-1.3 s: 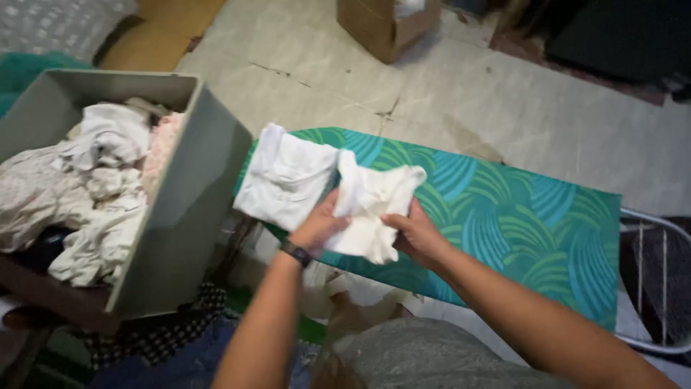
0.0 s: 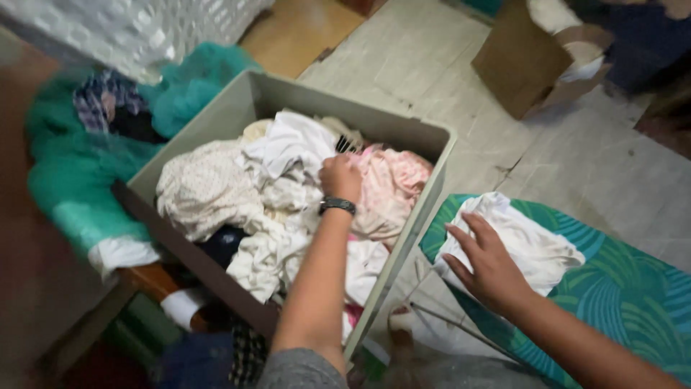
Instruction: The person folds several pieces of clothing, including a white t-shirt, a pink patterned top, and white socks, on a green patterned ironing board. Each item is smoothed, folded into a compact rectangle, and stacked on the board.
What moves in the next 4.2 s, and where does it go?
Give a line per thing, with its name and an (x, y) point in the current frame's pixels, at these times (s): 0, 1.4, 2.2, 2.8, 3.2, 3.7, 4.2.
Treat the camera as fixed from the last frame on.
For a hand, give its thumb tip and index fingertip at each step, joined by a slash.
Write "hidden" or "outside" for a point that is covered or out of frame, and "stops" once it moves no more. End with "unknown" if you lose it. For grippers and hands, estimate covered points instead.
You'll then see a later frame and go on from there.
white t-shirt with green logo: hidden (575, 121) outside outside outside (603, 353) (626, 324)
left hand: (353, 166)/(350, 159) (665, 173)/(632, 157) outside outside outside (457, 380)/(460, 377) (490, 274)/(472, 261)
right hand: (447, 259)/(451, 225) (594, 147)/(567, 149) outside outside unknown

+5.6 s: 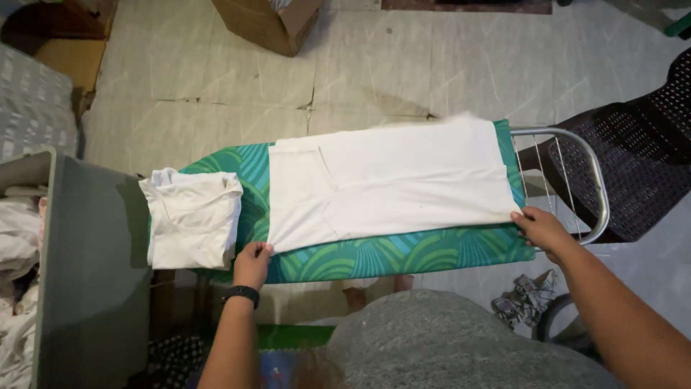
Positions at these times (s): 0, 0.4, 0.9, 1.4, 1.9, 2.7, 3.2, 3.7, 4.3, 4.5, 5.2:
white t-shirt with green logo: (391, 186) (397, 200) (395, 197) (389, 202) (391, 199) (396, 203) (410, 215) (406, 205) (395, 222) stops
left hand: (269, 246)/(267, 247) (272, 271)/(266, 273) (280, 198)/(269, 192) (286, 193)/(278, 183) (283, 257)/(285, 253) (293, 156)/(285, 144) (303, 140)/(291, 135) (283, 126)/(277, 110) (274, 240)/(279, 238) (279, 251)/(284, 247) (295, 230)/(294, 223)
right hand: (513, 214)/(512, 218) (522, 239)/(522, 244) (383, 197)/(380, 188) (325, 189)/(329, 181) (343, 257)/(333, 251) (482, 152)/(480, 133) (488, 147)/(486, 138) (498, 143)/(497, 139) (504, 192)/(500, 184) (508, 205)/(500, 194) (324, 214)/(333, 212)

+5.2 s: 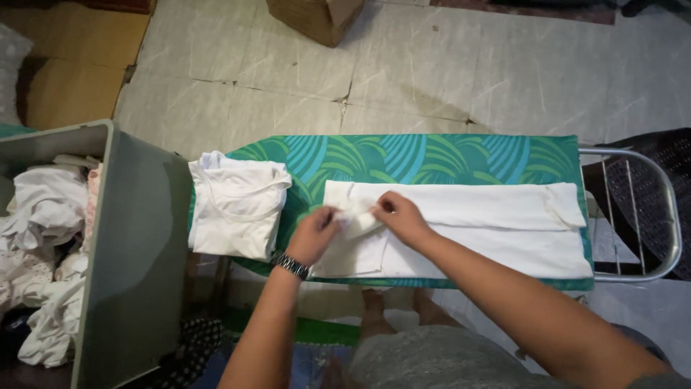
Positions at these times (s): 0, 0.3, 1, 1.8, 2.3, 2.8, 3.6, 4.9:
white t-shirt with green logo: (448, 230) (453, 229) (444, 232) (457, 232) (438, 235) (416, 233) (373, 234) (388, 234)
left hand: (342, 225)/(340, 217) (333, 189)/(331, 182) (322, 184)/(316, 186) (504, 210)/(508, 208) (494, 233)/(480, 202) (479, 225)/(472, 208) (331, 228)/(325, 211) (356, 227)/(349, 215)
right hand: (372, 212)/(380, 210) (388, 200)/(397, 197) (562, 202)/(575, 182) (554, 222)/(566, 199) (523, 234)/(532, 211) (485, 253)/(477, 213) (426, 237)/(425, 227) (410, 237)/(415, 217)

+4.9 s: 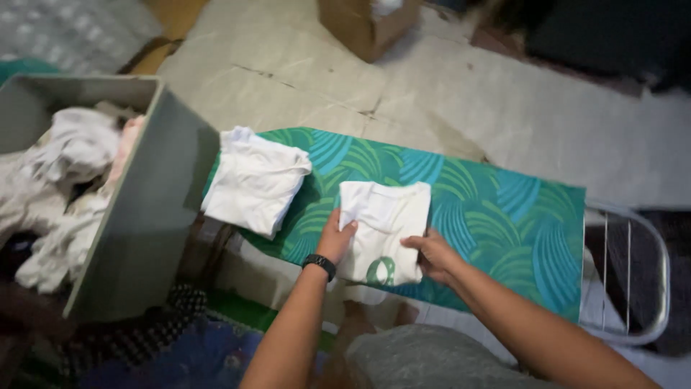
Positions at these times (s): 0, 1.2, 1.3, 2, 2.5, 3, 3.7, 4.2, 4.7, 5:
white t-shirt with green logo: (381, 232) (276, 175) (260, 176) stops
pink patterned top: (127, 149) (127, 149) (127, 149) (150, 152) (212, 100) (383, 206) (423, 214) (431, 220) (465, 227) (459, 225)
left hand: (353, 221)/(349, 210) (217, 141)/(220, 127) (176, 136)/(180, 128) (150, 142)/(154, 139) (168, 104)/(195, 95) (346, 194)/(354, 195) (335, 188)/(342, 185) (377, 228)/(377, 217) (383, 154)/(383, 144) (378, 205)/(378, 190)
right hand: (401, 240)/(410, 225) (280, 204)/(278, 171) (258, 198)/(256, 169) (180, 194)/(175, 165) (268, 119)/(260, 122) (436, 228)/(442, 208) (509, 226)/(500, 211) (467, 238)/(473, 227) (616, 262)/(621, 254) (518, 262)/(521, 241)

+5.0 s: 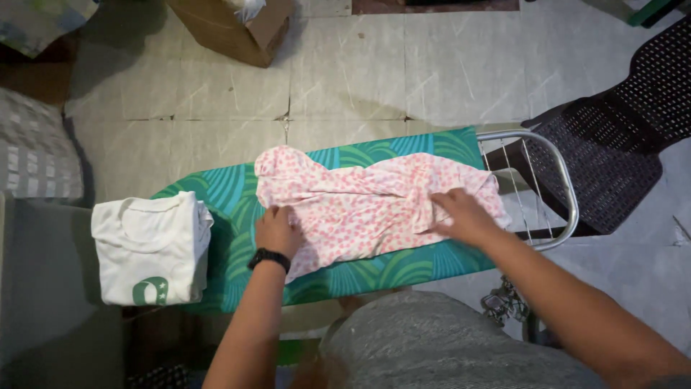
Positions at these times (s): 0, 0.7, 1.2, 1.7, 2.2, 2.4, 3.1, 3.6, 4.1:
pink patterned top: (376, 211) (381, 207) (369, 205) (297, 110) (367, 215) (366, 223) (357, 220) (354, 207) (354, 206)
left hand: (295, 222)/(289, 208) (294, 252)/(287, 242) (250, 197)/(250, 197) (31, 117)/(44, 98) (259, 335)/(271, 320) (274, 349)/(283, 341) (238, 264)/(237, 264) (245, 236)/(234, 225) (257, 285)/(256, 284)
right hand: (445, 220)/(441, 199) (483, 188)/(470, 173) (492, 150)/(492, 144) (649, 2)/outside (523, 244)/(515, 235) (523, 262)/(514, 254) (498, 197)/(494, 194) (473, 196)/(485, 177) (484, 220)/(489, 194)

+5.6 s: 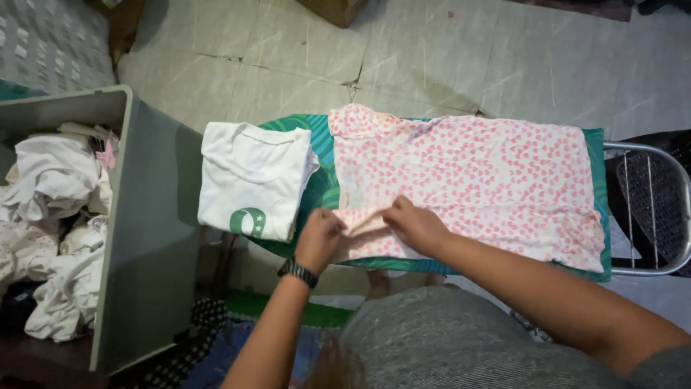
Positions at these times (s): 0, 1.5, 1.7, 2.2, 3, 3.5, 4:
pink patterned top: (462, 189) (463, 210) (464, 202) (464, 214) (464, 220) (471, 220) (478, 221)
left hand: (336, 233)/(341, 227) (333, 121)/(330, 104) (326, 138)/(334, 129) (333, 201)/(334, 200) (321, 199)/(327, 198) (337, 195)/(334, 186) (356, 190)/(353, 184)
right hand: (387, 224)/(383, 216) (564, 130)/(553, 117) (578, 128)/(573, 123) (589, 201)/(586, 194) (608, 230)/(602, 219) (402, 226)/(392, 219) (446, 222)/(438, 213)

